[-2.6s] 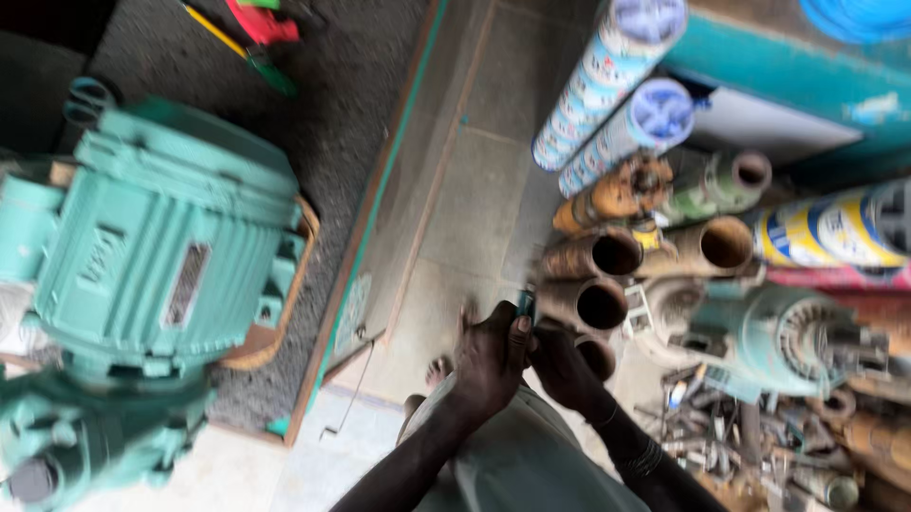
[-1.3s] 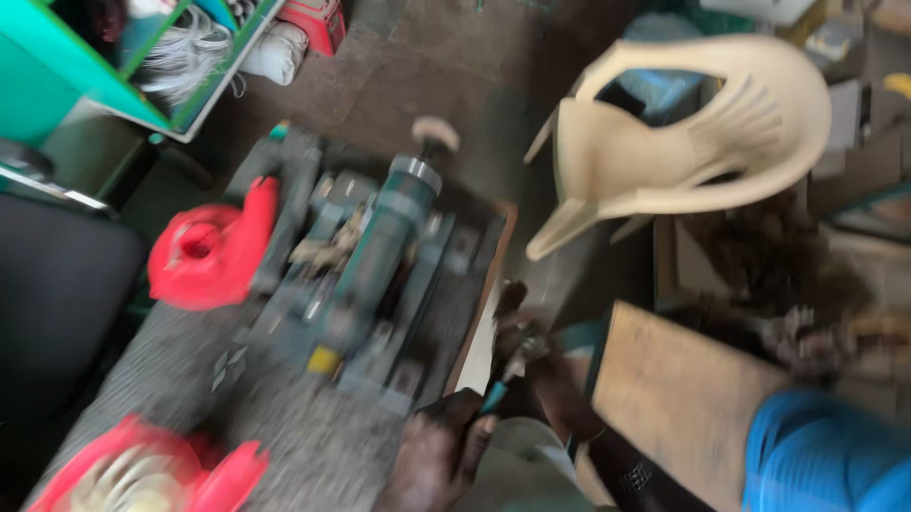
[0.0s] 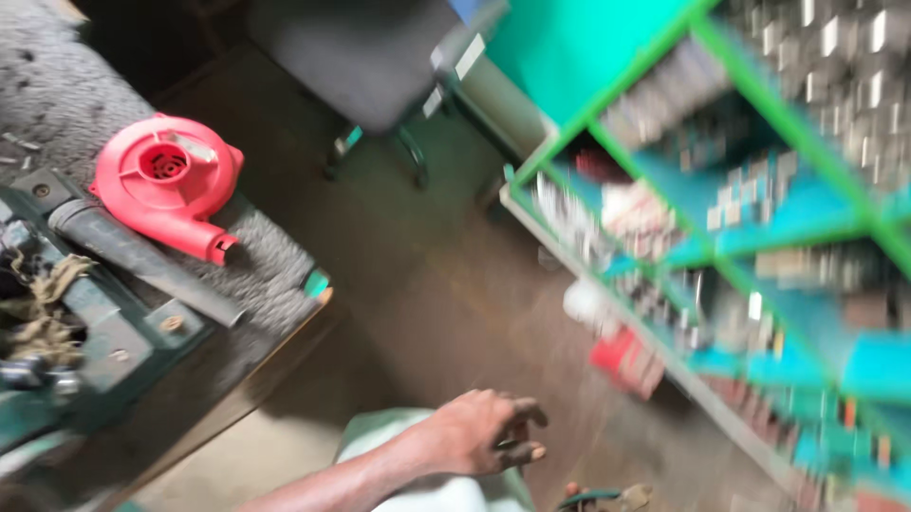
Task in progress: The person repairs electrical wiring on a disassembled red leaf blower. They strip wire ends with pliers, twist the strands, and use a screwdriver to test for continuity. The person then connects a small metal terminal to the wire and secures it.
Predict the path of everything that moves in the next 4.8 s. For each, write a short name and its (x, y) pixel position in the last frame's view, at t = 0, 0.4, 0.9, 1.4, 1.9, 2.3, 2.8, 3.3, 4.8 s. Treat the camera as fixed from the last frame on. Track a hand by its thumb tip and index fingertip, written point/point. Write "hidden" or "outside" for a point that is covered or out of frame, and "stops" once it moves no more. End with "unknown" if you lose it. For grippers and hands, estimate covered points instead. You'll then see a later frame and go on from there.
teal-handled cutting pliers: (605, 498) (657, 241) (446, 54) outside outside outside outside outside outside
left hand: (535, 456)/(534, 428) (583, 318)/(559, 299) (414, 71)/(410, 85) outside outside outside outside outside outside
right hand: (550, 444)/(548, 425) (642, 257)/(629, 242) (461, 92)/(456, 83) outside outside outside outside outside outside

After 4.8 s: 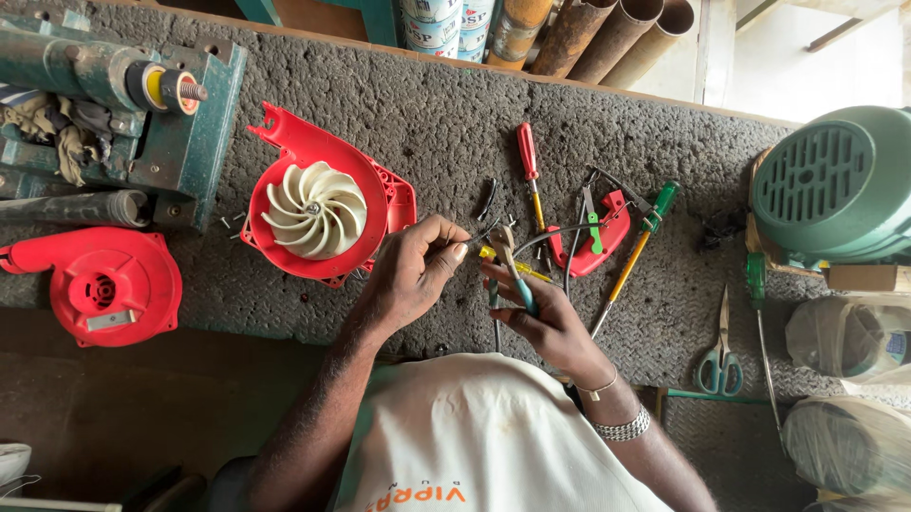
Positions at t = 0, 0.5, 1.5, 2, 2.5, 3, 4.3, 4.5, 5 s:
teal-handled cutting pliers: (512, 270) (592, 274) (670, 285) (636, 245) (589, 286) (583, 293) (585, 301) (594, 298) (621, 286)
dark grey power cord with plug: (497, 316) (501, 290) (585, 301) (586, 319) (493, 336) (492, 343) (494, 344) (496, 346) (491, 337)
left hand: (463, 246)/(461, 243) (457, 219)/(450, 180) (625, 259)/(629, 255) (596, 266)/(603, 244) (564, 243)/(564, 235) (569, 247)/(560, 244) (571, 256)/(562, 250) (594, 287)/(563, 265) (579, 248)/(529, 261)
right hand: (503, 314)/(487, 265) (574, 294)/(562, 279) (613, 293)/(632, 271) (612, 271)/(602, 263) (567, 319)/(568, 276) (567, 315)/(572, 279) (570, 319)/(572, 304) (578, 321)/(579, 309) (581, 308)/(575, 278)

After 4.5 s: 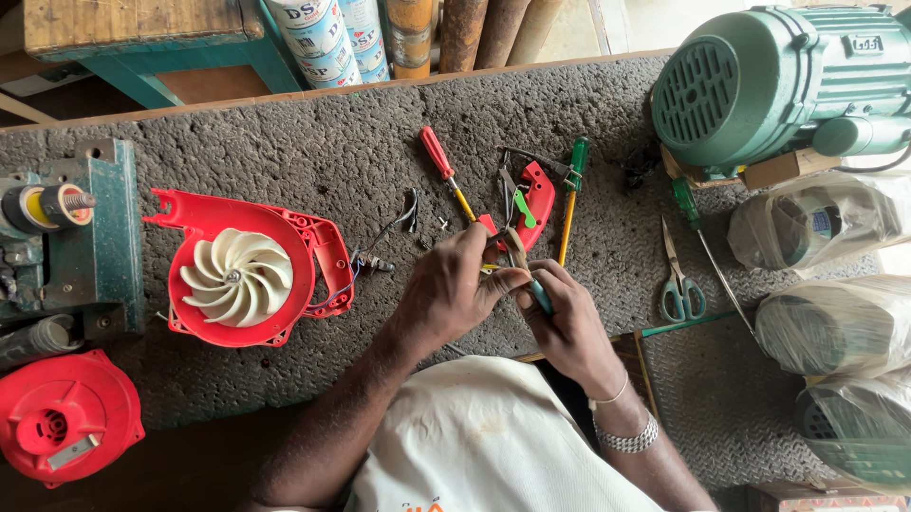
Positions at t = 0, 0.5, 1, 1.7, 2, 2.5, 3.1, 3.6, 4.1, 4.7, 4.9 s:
teal-handled cutting pliers: (527, 273) (545, 254) (525, 261) (539, 265) (624, 237) (544, 264) (622, 244) stops
dark grey power cord with plug: (455, 348) (449, 341) (443, 342) (446, 348) (434, 344) (431, 345) (420, 324) (415, 335) (418, 333) (420, 337) (419, 344)
left hand: (522, 263)/(491, 251) (500, 230)/(459, 258) (473, 229)/(476, 228) (480, 249)/(478, 254) (451, 244)/(456, 247) (454, 242)/(461, 248) (419, 243)/(429, 227) (393, 244)/(409, 234) (373, 242)/(389, 224) (380, 249)/(395, 228) (381, 252)/(400, 234)
right hand: (517, 300)/(516, 289) (516, 286)/(504, 260) (530, 322)/(506, 248) (537, 304)/(529, 245) (595, 291)/(587, 245) (545, 316)/(519, 269) (560, 283)/(571, 261) (522, 301)/(522, 280) (520, 304)/(524, 285) (529, 285)/(526, 269) (502, 286)/(518, 282)

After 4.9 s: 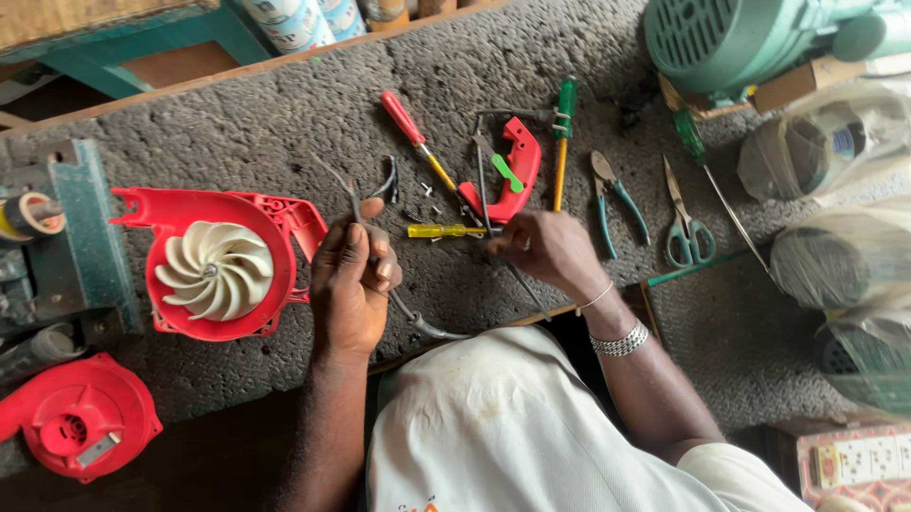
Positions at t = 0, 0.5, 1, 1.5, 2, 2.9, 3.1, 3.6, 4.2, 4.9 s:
dark grey power cord with plug: (414, 319) (445, 298) (483, 287) (527, 242) (526, 264) (523, 270) (527, 274) (530, 279) (525, 269) (531, 243)
left hand: (354, 231)/(374, 209) (461, 175)/(482, 176) (499, 168)/(522, 174) (555, 229)/(550, 231) (541, 223)/(546, 225) (544, 228)/(544, 227) (544, 233)/(541, 231) (544, 238)/(539, 235) (531, 224)/(533, 225) (537, 237)/(528, 231)
right hand: (496, 249)/(513, 243) (523, 283)/(522, 276) (529, 312)/(526, 297) (556, 222)/(562, 200) (569, 228)/(565, 229) (541, 256)/(549, 241) (544, 252)/(547, 244) (553, 252)/(552, 249) (546, 244)/(554, 226) (532, 254)/(530, 253)

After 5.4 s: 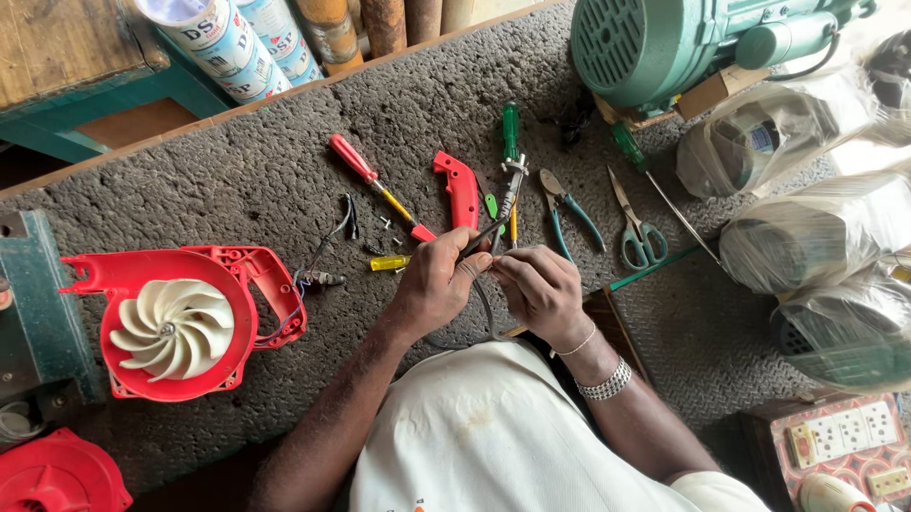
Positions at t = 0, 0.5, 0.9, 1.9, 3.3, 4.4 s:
dark grey power cord with plug: (483, 292) (486, 293) (493, 292) (501, 291) (462, 332) (522, 379)
left hand: (490, 254)/(483, 250) (491, 253)/(486, 248) (500, 252)/(492, 249) (508, 248)/(503, 246) (434, 253)/(444, 234) (531, 339)/(559, 325)
right hand: (495, 269)/(498, 260) (499, 284)/(507, 250) (501, 268)/(500, 260) (513, 273)/(521, 253) (627, 193)/(618, 176) (854, 433)/(874, 435)

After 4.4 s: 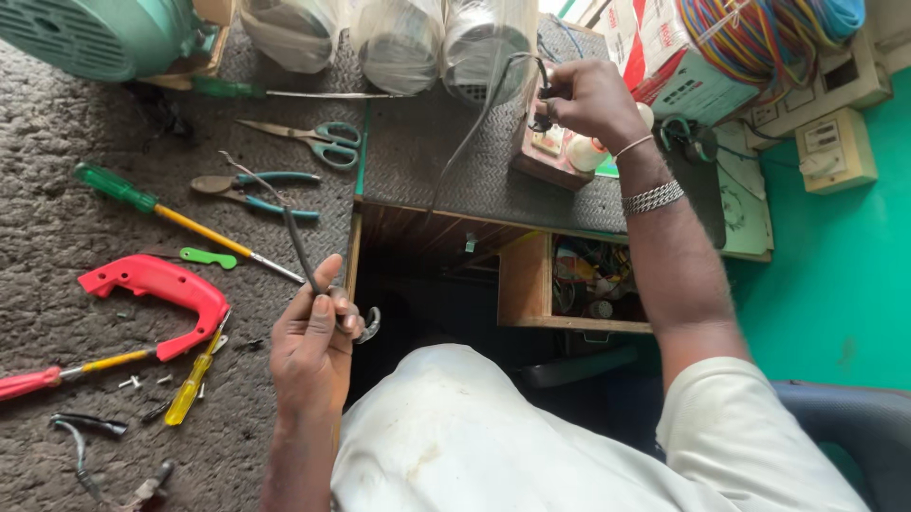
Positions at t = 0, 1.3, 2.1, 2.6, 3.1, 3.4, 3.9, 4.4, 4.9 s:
dark grey power cord with plug: (370, 324) (366, 291) (346, 314) (298, 338) (302, 343) (300, 358) (299, 357) (298, 357) (305, 364)
yellow tester screwdriver: (192, 384) (192, 384) (192, 384) (192, 384) (192, 384) (190, 382) (169, 269) (255, 201) (234, 199)
left hand: (325, 301)/(334, 266) (327, 264)/(339, 238) (303, 297)/(304, 292) (299, 334)/(297, 328) (300, 341)/(295, 336) (306, 355)/(299, 351) (305, 356)/(297, 352) (297, 355)/(294, 348) (292, 355)/(296, 342)
right hand: (541, 105)/(549, 94) (552, 107)/(567, 101) (493, 201)/(496, 205) (268, 254)/(256, 245) (216, 266)/(203, 254) (209, 368)/(173, 367) (178, 293)/(154, 275) (250, 207)/(213, 145) (202, 129)/(191, 159)

